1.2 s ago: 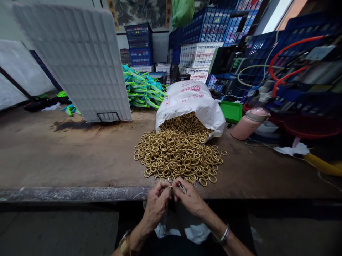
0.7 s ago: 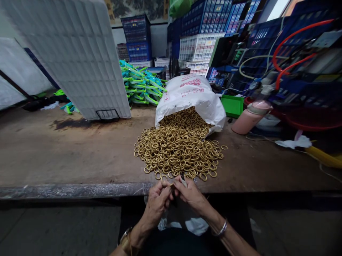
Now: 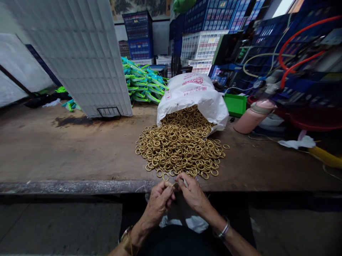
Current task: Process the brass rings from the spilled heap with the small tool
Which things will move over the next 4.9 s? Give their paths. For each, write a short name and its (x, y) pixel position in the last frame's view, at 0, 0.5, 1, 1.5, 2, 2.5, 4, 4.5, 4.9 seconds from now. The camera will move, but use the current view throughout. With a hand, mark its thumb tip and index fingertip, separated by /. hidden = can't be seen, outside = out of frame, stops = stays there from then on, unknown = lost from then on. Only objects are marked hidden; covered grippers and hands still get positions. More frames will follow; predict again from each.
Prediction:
small white-handled blade tool: (184, 183) (177, 191) (176, 185) (172, 180) (188, 174) (181, 182) (175, 189) (181, 181) (175, 181)
brass ring: (175, 186) (172, 187) (174, 196) hidden hidden hidden hidden hidden hidden
brass ring: hidden hidden hidden hidden (175, 181) (169, 183) (168, 187) (177, 196) hidden
left hand: (172, 185)/(173, 192) (174, 187)/(172, 193) (173, 196)/(175, 204) (163, 187)/(167, 192) (172, 178)/(174, 178) (174, 185)/(174, 190) (175, 185)/(172, 189) (177, 195)/(175, 201) (164, 191)/(165, 198)
right hand: (178, 181)/(176, 184) (180, 194)/(174, 192) (181, 188)/(176, 183) (181, 180)/(174, 178) (177, 172)/(178, 178) (173, 178)/(175, 184) (179, 190)/(174, 187) (186, 188)/(180, 183) (179, 183)/(173, 177)

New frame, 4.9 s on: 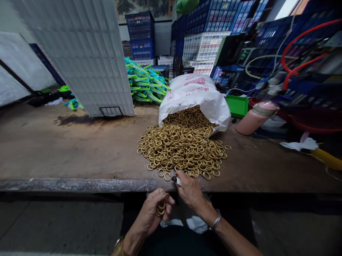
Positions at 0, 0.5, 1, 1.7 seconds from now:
small white-handled blade tool: (177, 181) (169, 178) (183, 178) (184, 179)
left hand: (166, 191)/(167, 198) (159, 187)/(159, 191) (171, 180)/(173, 186) (173, 183)/(174, 190)
right hand: (181, 183)/(175, 177) (173, 179)/(171, 176) (172, 178)/(175, 181) (176, 177)/(177, 184)

